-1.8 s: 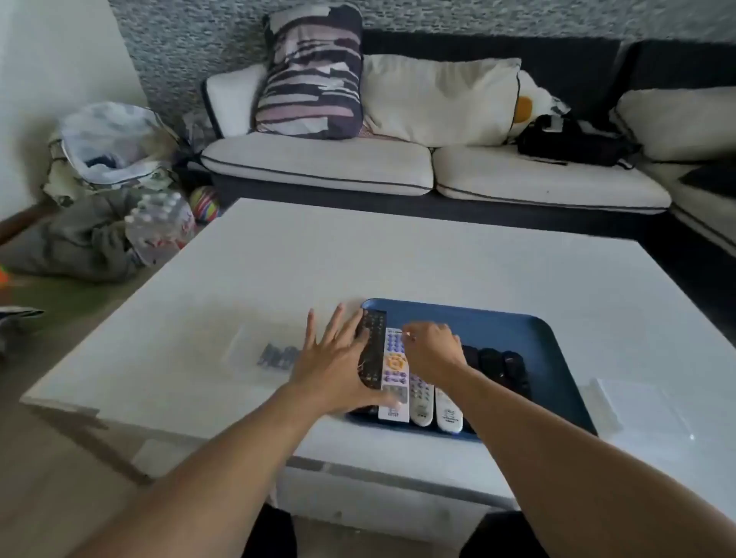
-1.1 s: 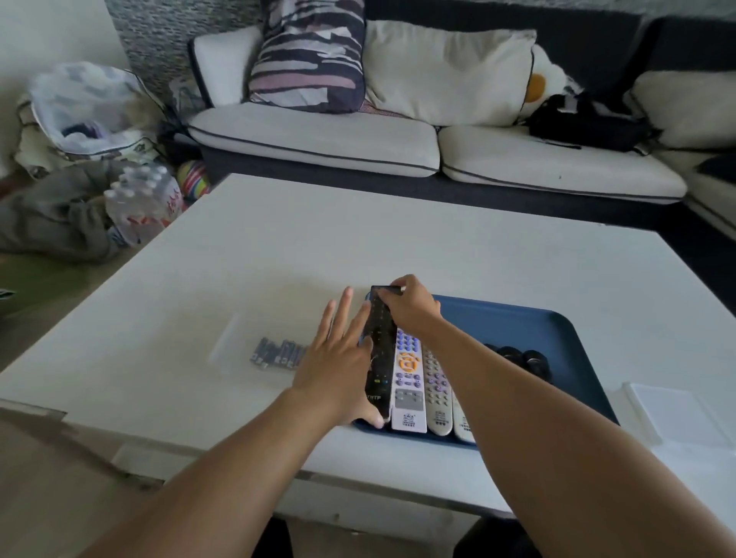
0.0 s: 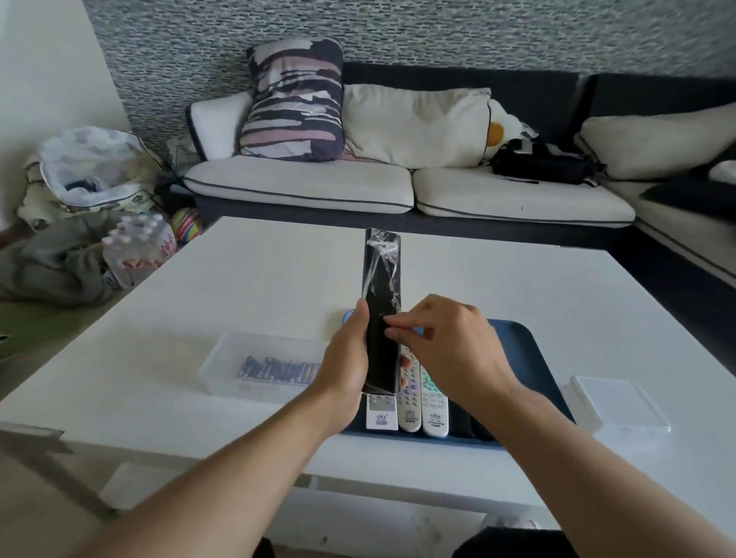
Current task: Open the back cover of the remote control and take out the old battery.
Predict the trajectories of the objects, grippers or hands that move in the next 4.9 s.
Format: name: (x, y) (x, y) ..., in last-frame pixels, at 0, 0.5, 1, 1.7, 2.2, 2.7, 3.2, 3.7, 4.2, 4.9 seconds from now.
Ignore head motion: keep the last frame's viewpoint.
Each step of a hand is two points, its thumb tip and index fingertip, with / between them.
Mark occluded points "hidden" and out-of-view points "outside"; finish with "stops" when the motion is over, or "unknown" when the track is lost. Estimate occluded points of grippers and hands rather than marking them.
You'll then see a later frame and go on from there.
black remote in plastic wrap: (382, 311) (384, 323) (348, 325) (364, 330) (384, 322) (382, 334) (367, 342) (370, 342) (370, 327) (379, 335)
black battery cover: (382, 343) (382, 347) (404, 407) (419, 455) stops
old purple battery: hidden hidden (349, 354) (362, 357) (377, 357) (380, 371) (368, 372) (388, 336) hidden hidden
old purple battery: hidden hidden (355, 353) (369, 355) (384, 358) (380, 359) (377, 361) (373, 362) (374, 356) (379, 377)
left hand: (362, 300)/(394, 319) (366, 313)/(398, 330) (341, 302)/(362, 324) (353, 316)/(381, 344) (361, 311)/(396, 327) (364, 316)/(396, 341) (351, 320)/(385, 348) (353, 319)/(391, 354) (358, 314)/(389, 336) (370, 318)/(391, 333)
right hand: (388, 324)/(383, 316) (377, 342)/(386, 330) (412, 405)/(407, 401) (419, 447)/(430, 443) (380, 367)/(378, 343) (379, 380)/(385, 377) (376, 377)/(369, 373) (396, 334)/(396, 335) (390, 342)/(376, 338) (379, 351)/(385, 355)

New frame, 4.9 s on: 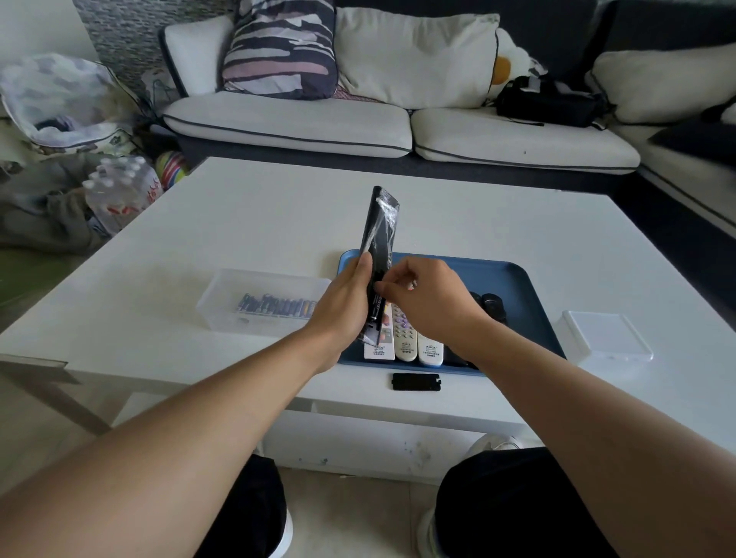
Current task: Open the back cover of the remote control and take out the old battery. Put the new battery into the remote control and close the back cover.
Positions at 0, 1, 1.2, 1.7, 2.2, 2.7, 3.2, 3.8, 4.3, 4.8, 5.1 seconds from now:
black remote in plastic wrap: (378, 262) (352, 269) (347, 271) (354, 296) (351, 312) (348, 314) (352, 321) (352, 314) stops
small clear plastic box: (605, 342) (605, 342) (605, 342) (605, 342) (605, 342) (605, 342) (605, 342) (605, 342) (604, 336) (625, 332) (617, 336)
left hand: (369, 245)/(389, 265) (336, 256)/(365, 279) (332, 259)/(363, 280) (344, 277)/(368, 295) (331, 295)/(325, 337) (335, 298)/(324, 326) (356, 264)/(357, 297) (532, 320)/(518, 275) (604, 373)/(573, 289) (592, 367)/(575, 273) (592, 366)/(570, 274)
right hand: (378, 280)/(383, 285) (396, 253)/(384, 266) (373, 271)/(367, 280) (356, 309)/(356, 297) (352, 341)/(354, 324) (342, 358)/(347, 339) (349, 360)/(345, 337) (607, 330)/(586, 295) (605, 352)/(599, 318) (641, 291)/(637, 277) (594, 311)/(603, 310)

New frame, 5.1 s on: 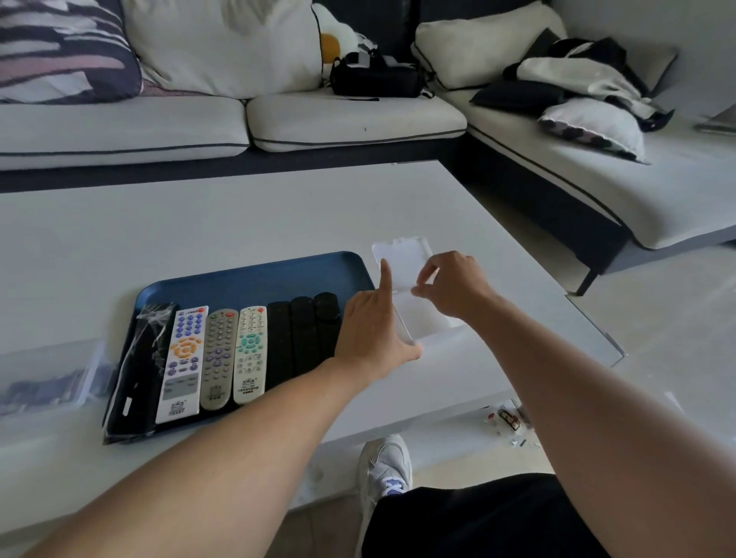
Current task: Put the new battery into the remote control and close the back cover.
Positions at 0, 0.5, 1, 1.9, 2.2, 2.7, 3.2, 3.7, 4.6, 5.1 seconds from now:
black remote in plastic wrap: (140, 372) (140, 372) (140, 372) (140, 372) (140, 372) (140, 372) (140, 372) (140, 372) (126, 373) (92, 363)
small clear plastic box: (423, 313) (408, 320) (394, 318) stops
large clear plastic battery box: (46, 382) (46, 382) (46, 382) (48, 379) (33, 389) (61, 383) (40, 399) (20, 412) outside outside
left hand: (420, 344)/(379, 257) (432, 350)/(380, 267) (335, 335)/(285, 264) outside outside outside outside outside outside (9, 325)/(41, 346)
right hand: (413, 287)/(421, 283) (415, 326)/(402, 314) (352, 239)/(332, 238) (38, 404)/(31, 383) outside/(18, 366) (98, 314)/(82, 300) outside outside (92, 465)/(127, 419) (53, 406)/(86, 384)

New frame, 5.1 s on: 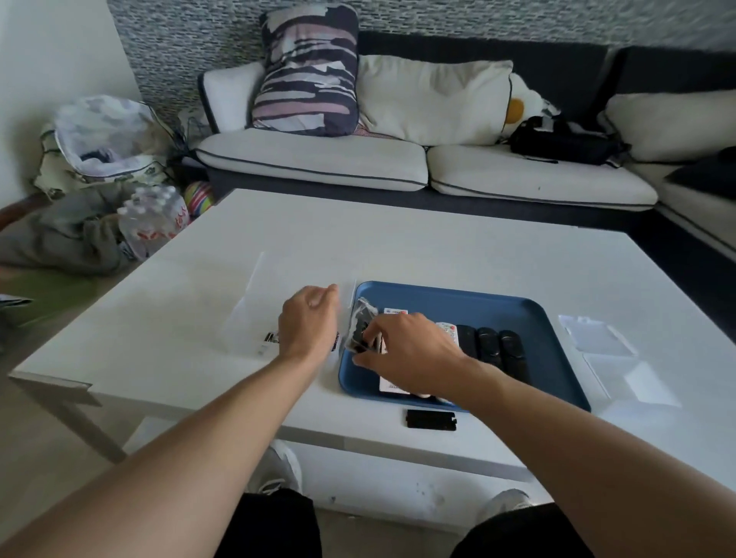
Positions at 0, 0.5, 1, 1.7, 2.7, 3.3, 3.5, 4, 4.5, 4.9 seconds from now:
black remote in plastic wrap: (362, 328) (387, 313) (402, 291) (411, 301) (400, 278) (381, 285) (385, 287) (400, 288) (402, 295) (399, 300)
new purple battery: hidden (408, 329) (454, 301) (428, 302) (406, 311) (387, 314) (389, 310) (399, 313) (401, 330) (396, 337)
new purple battery: hidden hidden (458, 327) hidden hidden hidden (438, 294) (417, 306) (411, 324) (405, 332)
left hand: (332, 286)/(339, 306) (395, 308)/(400, 317) (385, 283)/(410, 306) (402, 298)/(426, 312) (397, 290)/(413, 291) (387, 295)/(395, 297) (403, 330)/(398, 301) (408, 332)/(412, 298) (407, 304)/(412, 309) (403, 314)/(406, 312)
right hand: (354, 349)/(364, 342) (383, 338)/(386, 319) (448, 312)/(430, 304) (438, 299)/(438, 294) (405, 330)/(416, 314) (443, 312)/(429, 303) (433, 297)/(433, 293) (425, 302)/(423, 293) (410, 313)/(413, 304) (404, 325)/(413, 320)

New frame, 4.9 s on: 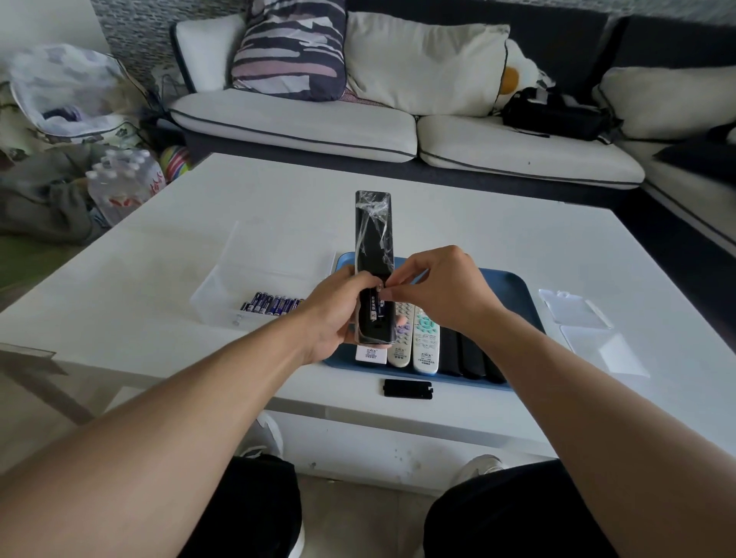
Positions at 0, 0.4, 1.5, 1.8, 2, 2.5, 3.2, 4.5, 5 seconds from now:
black remote in plastic wrap: (375, 267) (377, 274) (349, 262) (354, 263) (365, 264) (372, 266) (375, 268) (355, 293) (340, 307)
black battery cover: (407, 389) (407, 389) (390, 345) (407, 279) (395, 271) (386, 285) (376, 300) hidden hidden
new purple battery: (373, 306) (376, 312) (353, 290) (358, 293) (367, 295) (372, 295) hidden hidden hidden
new purple battery: (382, 301) (383, 310) (360, 288) (363, 291) (373, 293) hidden hidden hidden hidden
left hand: (381, 283)/(384, 281) (384, 290)/(387, 279) (356, 264)/(361, 271) (358, 267)/(367, 272) (366, 269)/(380, 273) (367, 267)/(387, 277) (385, 287)/(390, 274) (351, 285)/(361, 294) (346, 316)/(352, 333)
right hand: (381, 293)/(390, 289) (386, 305)/(402, 291) (395, 344)/(395, 350) (419, 275)/(400, 276) (397, 283)/(404, 255) (384, 300)/(379, 255) (374, 313)/(402, 273) (371, 308)/(363, 295) (345, 351)/(348, 340)

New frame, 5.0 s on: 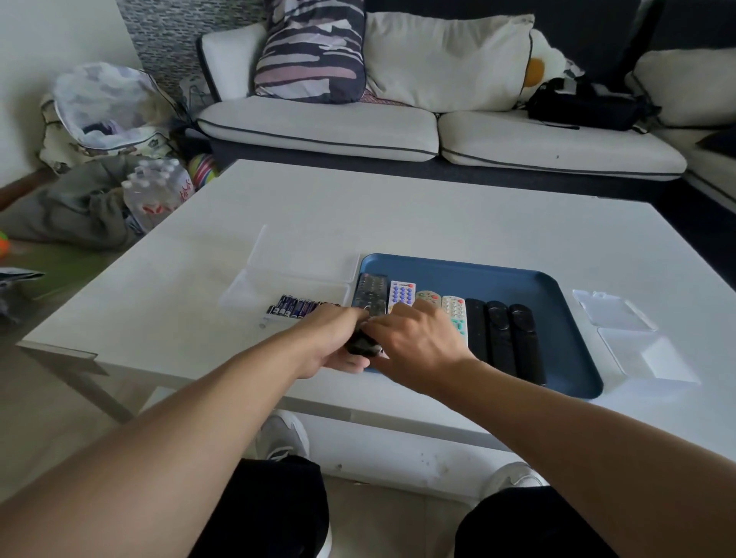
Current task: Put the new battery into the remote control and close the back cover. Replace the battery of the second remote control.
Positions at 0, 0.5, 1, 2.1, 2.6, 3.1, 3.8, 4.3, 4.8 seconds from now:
black remote in plastic wrap: (368, 311) (368, 311) (371, 313) (381, 344) stops
white remote with orange buttons and dark back: (401, 298) (401, 298) (401, 298) (401, 298) (400, 293) (426, 250) (381, 241) (391, 257) (362, 269)
dark gray battery cover: hidden hidden hidden hidden hidden (437, 296) (417, 265) (427, 288) (438, 361)
left hand: (372, 319)/(378, 337) (369, 335)/(365, 346) (350, 350)/(353, 355) (353, 365)/(370, 317) (418, 349)/(389, 315) (451, 296)/(447, 274) (409, 254)/(405, 250) (414, 275)/(405, 275) (380, 260)/(375, 269)
right hand: (371, 354)/(374, 343) (390, 365)/(377, 351) (368, 357)/(360, 342) (387, 303)/(410, 283) (400, 254)/(414, 249) (446, 236)/(456, 245) (428, 257)/(424, 280) (426, 289)/(436, 269) (442, 373)/(441, 351)

